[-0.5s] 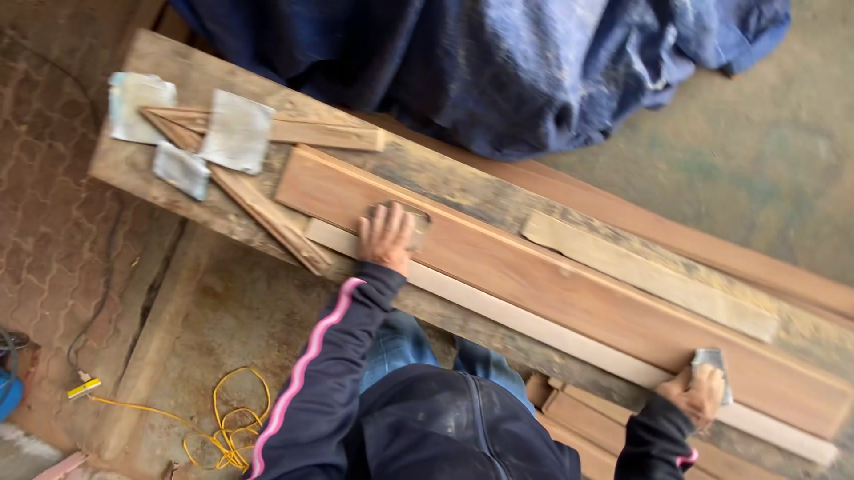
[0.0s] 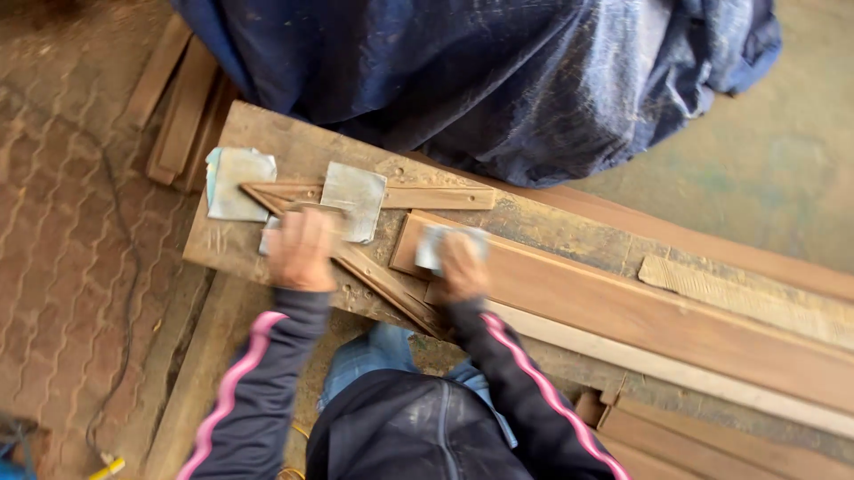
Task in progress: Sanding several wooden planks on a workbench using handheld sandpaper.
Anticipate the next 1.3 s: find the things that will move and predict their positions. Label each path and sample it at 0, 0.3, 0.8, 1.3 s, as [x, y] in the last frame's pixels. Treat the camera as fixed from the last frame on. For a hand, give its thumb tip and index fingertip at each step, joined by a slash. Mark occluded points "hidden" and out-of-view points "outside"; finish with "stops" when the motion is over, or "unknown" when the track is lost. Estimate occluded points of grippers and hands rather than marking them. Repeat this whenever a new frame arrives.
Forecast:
brown sanding block: [310, 224] [263, 187] stops
folded gray sandpaper piece: [451, 248] [553, 273] [421, 233] [474, 246]
left hand: [320, 244]/[328, 219] [273, 207]/[277, 178] [272, 216]/[275, 181] [315, 269]/[299, 228]
right hand: [450, 268]/[440, 243] [546, 293]/[546, 264] [419, 256]/[417, 226] [469, 274]/[468, 237]

